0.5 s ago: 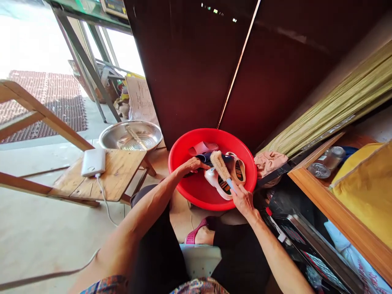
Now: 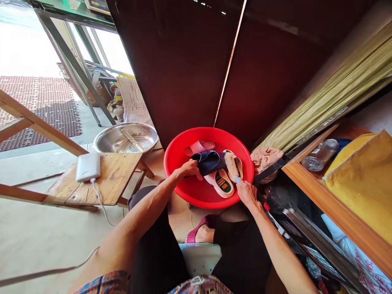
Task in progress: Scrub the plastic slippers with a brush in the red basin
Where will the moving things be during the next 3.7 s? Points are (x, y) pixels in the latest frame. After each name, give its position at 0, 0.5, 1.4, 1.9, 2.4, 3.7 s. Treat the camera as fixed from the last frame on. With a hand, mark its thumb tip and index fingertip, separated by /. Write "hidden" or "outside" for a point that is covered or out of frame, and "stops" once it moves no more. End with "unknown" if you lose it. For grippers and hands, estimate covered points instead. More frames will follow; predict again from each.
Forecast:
scrub brush with cream bristles: (232, 167) (225, 158) (218, 160) (217, 162) (215, 158) (222, 153)
navy blue plastic slipper: (209, 163) (209, 163) (223, 160) (222, 158) (221, 167) (224, 167)
left hand: (200, 180)/(199, 167) (200, 180)/(199, 161) (204, 166)/(205, 160) (205, 166)/(204, 160) (216, 169)/(216, 167) (212, 165)/(209, 170)
right hand: (237, 185)/(236, 179) (233, 175)/(231, 170) (231, 178)/(230, 171) (230, 181)/(228, 174) (224, 182)/(222, 175) (223, 179)/(227, 177)

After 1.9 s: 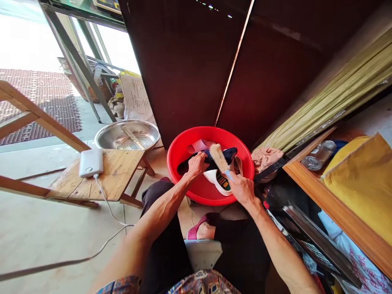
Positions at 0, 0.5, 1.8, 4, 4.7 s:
scrub brush with cream bristles: (220, 160) (218, 157) (225, 152) (195, 135) (201, 143)
navy blue plastic slipper: (225, 157) (224, 165) (228, 166) (227, 156) (227, 156)
navy blue plastic slipper: (186, 166) (186, 166) (186, 166) hidden (210, 177)
left hand: (208, 164)/(208, 159) (220, 167)/(219, 166) (215, 163)/(212, 168) (194, 148)/(196, 152) (198, 156)/(198, 157)
right hand: (232, 180)/(231, 173) (227, 180)/(225, 174) (225, 177)/(229, 175) unknown

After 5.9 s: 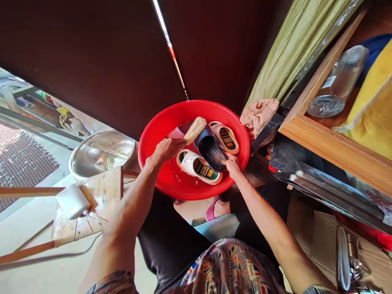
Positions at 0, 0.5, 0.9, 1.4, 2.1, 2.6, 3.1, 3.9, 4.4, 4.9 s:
scrub brush with cream bristles: (194, 131) (194, 148) (191, 144) (211, 160) (209, 157) (211, 153) (210, 151) (209, 150) (206, 154) (205, 165)
navy blue plastic slipper: (210, 149) (208, 150) (207, 152) (215, 140) (214, 142) (214, 143) (214, 143) (213, 144) (211, 147) (214, 146)
left hand: (187, 147)/(188, 143) (184, 164)/(187, 160) (187, 161)/(189, 156) (203, 176)/(205, 171) (199, 171)/(202, 169) (206, 170)/(209, 170) (209, 170)/(210, 173) (210, 164)/(212, 166) (202, 172)/(204, 169) (190, 184)/(193, 180)

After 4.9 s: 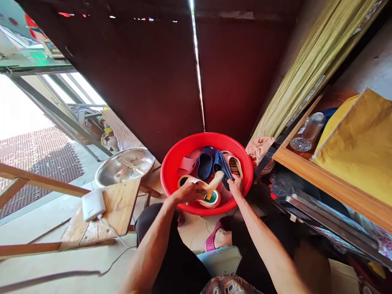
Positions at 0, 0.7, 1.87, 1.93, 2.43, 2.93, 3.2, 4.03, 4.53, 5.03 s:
scrub brush with cream bristles: (214, 182) (217, 172) (218, 167) (213, 161) (215, 162) (213, 162) (212, 162) hidden hidden (219, 163)
left hand: (200, 196)/(203, 195) (206, 184)/(207, 181) (209, 177)/(209, 178) (205, 171)/(204, 171) (207, 173)/(206, 171) (207, 174)/(206, 173) (205, 176)/(206, 172) unknown

